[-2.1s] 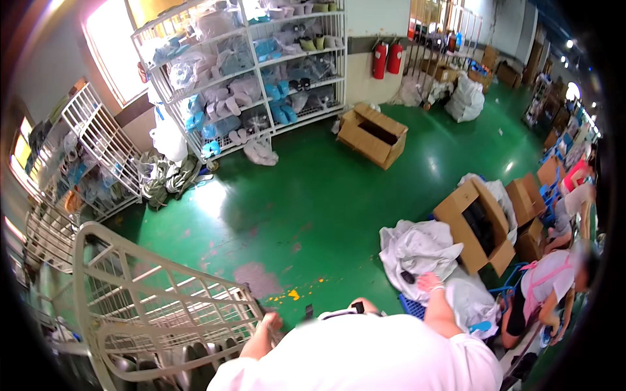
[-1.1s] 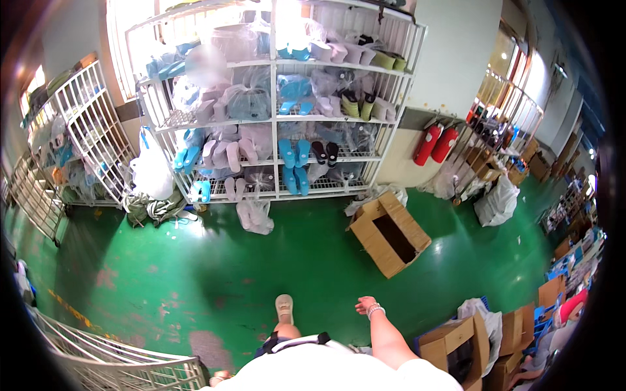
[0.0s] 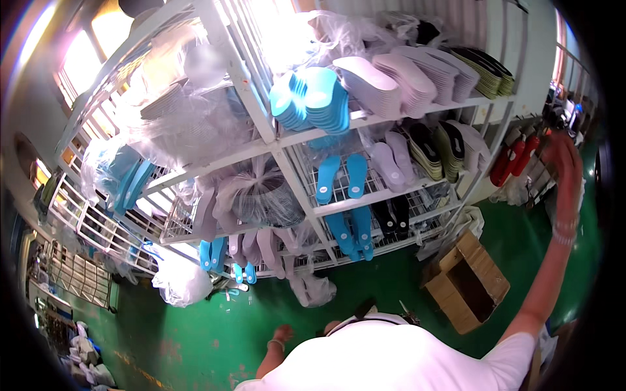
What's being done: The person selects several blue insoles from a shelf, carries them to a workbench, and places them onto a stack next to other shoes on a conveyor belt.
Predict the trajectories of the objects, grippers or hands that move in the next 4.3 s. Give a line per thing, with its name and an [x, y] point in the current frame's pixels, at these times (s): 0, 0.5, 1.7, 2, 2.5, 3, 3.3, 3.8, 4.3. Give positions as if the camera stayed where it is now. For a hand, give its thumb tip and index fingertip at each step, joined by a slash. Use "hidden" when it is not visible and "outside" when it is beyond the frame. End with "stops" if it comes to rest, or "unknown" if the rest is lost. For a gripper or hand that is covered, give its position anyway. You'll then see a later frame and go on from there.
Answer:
small bundle of blue insoles: hidden hidden hidden hidden [306, 29] [332, 27] [318, 66] [307, 75] [312, 79]
clear plastic bag: [328, 37] [303, 41] hidden hidden [297, 45] stops
left hand: [288, 326]/[291, 327] [309, 293]/[312, 294] [310, 250]/[313, 249] [299, 285]/[302, 284] [259, 283]/[263, 281] [264, 196]/[250, 162] [306, 61]/[294, 52] [298, 78]/[298, 63] [305, 64]/[307, 70]
right hand: [566, 159]/[558, 144] [308, 32]/[309, 34] [339, 58]/[348, 53] [327, 50]/[336, 42] [299, 17]/[314, 3] outside outside/[304, 7] [317, 14]/[313, 4] [342, 29]/[335, 19]

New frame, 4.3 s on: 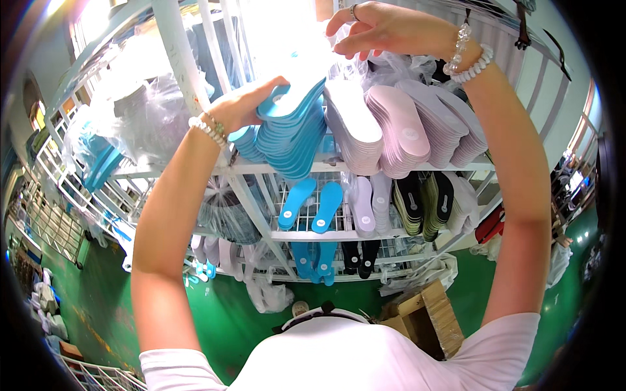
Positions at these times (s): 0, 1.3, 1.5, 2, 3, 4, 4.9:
thin bundle of blue insoles: hidden hidden hidden hidden [301, 70] [313, 59] [319, 110]
left hand: [286, 82]/[291, 88] [204, 191]/[191, 166] [213, 153]/[201, 135] [232, 171]/[224, 164] [221, 181]/[215, 170] [225, 179]/[211, 162] [217, 170]/[213, 162]
right hand: [334, 51]/[333, 35] [298, 33]/[304, 38] [298, 45]/[302, 48] [298, 67]/[312, 71] [301, 80]/[302, 79] [312, 55]/[311, 52] [295, 72]/[292, 72]

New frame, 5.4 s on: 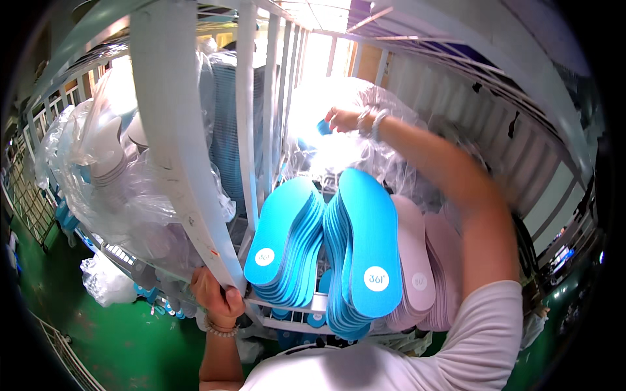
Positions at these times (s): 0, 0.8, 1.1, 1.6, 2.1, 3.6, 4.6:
thick bundle of blue insoles: [323, 128] [321, 132] [321, 133] [345, 126] [347, 144] [317, 169] [294, 187]
clear plastic bag: [347, 132] [347, 132] [347, 132] [347, 132] [365, 106] [384, 137] [384, 137]
left hand: [234, 288]/[219, 259] [236, 295]/[219, 265] [233, 296]/[219, 267] [221, 303]/[206, 285] [337, 124]/[329, 111] [228, 283]/[253, 241] [277, 301]/[264, 257]
right hand: [332, 127]/[329, 127] [301, 128]/[311, 131] [308, 120]/[318, 121] [348, 98]/[340, 106] [341, 130]/[342, 130] [316, 154]/[306, 155] [283, 145]/[294, 150]

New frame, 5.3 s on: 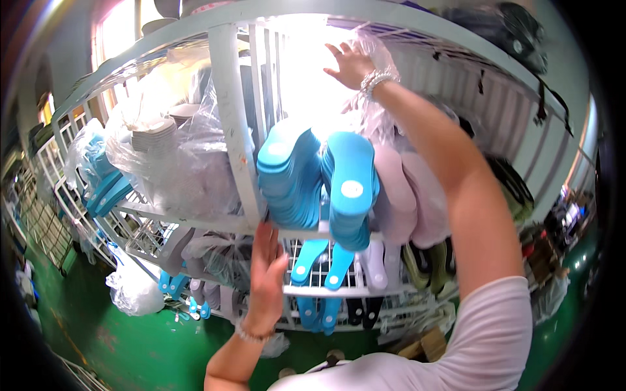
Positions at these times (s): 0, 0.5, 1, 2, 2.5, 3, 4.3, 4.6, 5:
stack of blue insoles: [291, 176] [291, 176] [291, 176] [302, 169] [295, 168] [268, 150] hidden hidden hidden
stack of blue insoles: [350, 184] [350, 184] [350, 184] [344, 180] [334, 185] [325, 188] hidden hidden hidden
clear plastic bag: [347, 83] [321, 114] [353, 110] [353, 110] [353, 110] [353, 110] hidden hidden hidden
left hand: [277, 261]/[259, 228] [248, 310]/[244, 293] [256, 224]/[258, 207] [283, 132]/[297, 153] [290, 139]/[302, 154] [258, 172]/[278, 160] unknown
right hand: [320, 72]/[324, 46] [307, 131]/[305, 130] [337, 56]/[337, 56] [377, 158]/[354, 177] [336, 156]/[335, 174] [330, 206]/[344, 179] unknown

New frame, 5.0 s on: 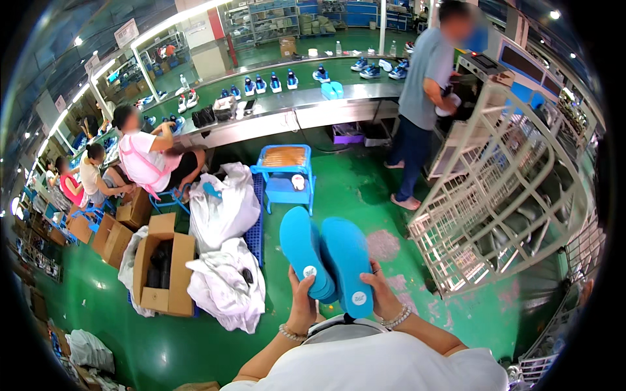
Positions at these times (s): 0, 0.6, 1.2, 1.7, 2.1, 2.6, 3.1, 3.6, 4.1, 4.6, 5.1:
stack of blue insoles: [301, 249] [315, 112] [313, 82] [298, 81] [298, 86] [306, 87] [305, 84] [305, 84] [305, 84] [306, 86] [306, 77]
stack of blue insoles: [347, 264] [345, 139] [330, 107] [308, 103] [319, 102] [335, 100] [312, 81] [312, 81] [312, 81] [316, 87] [316, 82]
pair of navy sneakers: [254, 85] [254, 85] [254, 85] [254, 85] [254, 85] [254, 85] [250, 88] [241, 97] [262, 88] [292, 81] [291, 70]
navy and blue sneaker: [275, 83] [275, 83] [275, 83] [275, 83] [275, 83] [275, 83] [275, 83] [275, 83] [277, 84] [307, 76] [303, 68]
navy and blue sneaker: [291, 80] [291, 80] [291, 80] [291, 80] [291, 80] [291, 80] [291, 80] [291, 80] [286, 82] [315, 74] [310, 67]
left hand: [312, 276]/[301, 257] [324, 138]/[314, 140] [315, 97]/[310, 104] [298, 96]/[294, 101] [296, 102]/[293, 106] [308, 96]/[308, 99] [242, 83]/[238, 83] [238, 98]/[232, 98] [262, 94]/[258, 92] [297, 89]/[293, 88] [304, 82]/[311, 87]
right hand: [363, 275]/[362, 260] [353, 139]/[355, 142] [333, 99]/[336, 108] [311, 100]/[316, 103] [325, 100]/[325, 101] [331, 104]/[335, 100] [293, 63]/[292, 63] [272, 55]/[272, 57] [274, 54]/[273, 57] [291, 52]/[289, 55] [289, 54]/[290, 54]

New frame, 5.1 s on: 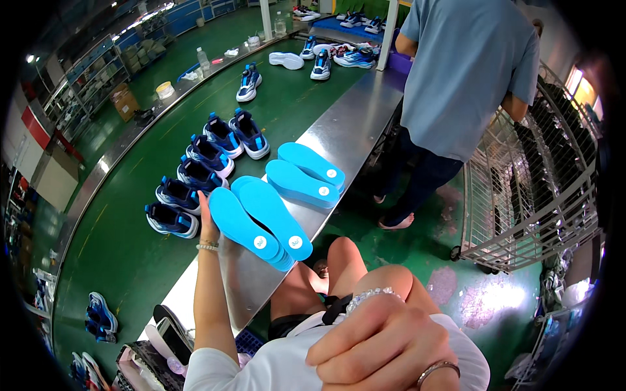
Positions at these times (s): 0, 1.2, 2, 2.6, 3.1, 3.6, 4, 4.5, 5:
stack of blue insoles: [242, 227] [249, 231] [254, 227] [257, 219] [266, 208] [276, 206] [276, 206] [279, 201] [284, 201]
stack of blue insoles: [273, 217] [268, 207] [268, 207] [290, 204] [292, 190] [295, 183] [295, 183] [292, 170] [299, 170]
single blue insole: hidden [296, 185] [268, 197] [281, 183] [281, 183] [281, 183] [281, 183] hidden hidden
left hand: [195, 192]/[217, 192] [200, 186]/[223, 183] [210, 206]/[221, 196] [253, 232]/[252, 217] [223, 193]/[241, 185] [231, 155]/[247, 154] [241, 148]/[253, 148] [232, 175]/[255, 171] [235, 176]/[260, 168]
right hand: outside [318, 209]/[307, 203] [272, 190]/[280, 170] [303, 188]/[292, 189] [332, 204]/[320, 197] [340, 198]/[326, 190] [336, 192]/[329, 182] [294, 184]/[297, 153] [299, 176]/[300, 149]

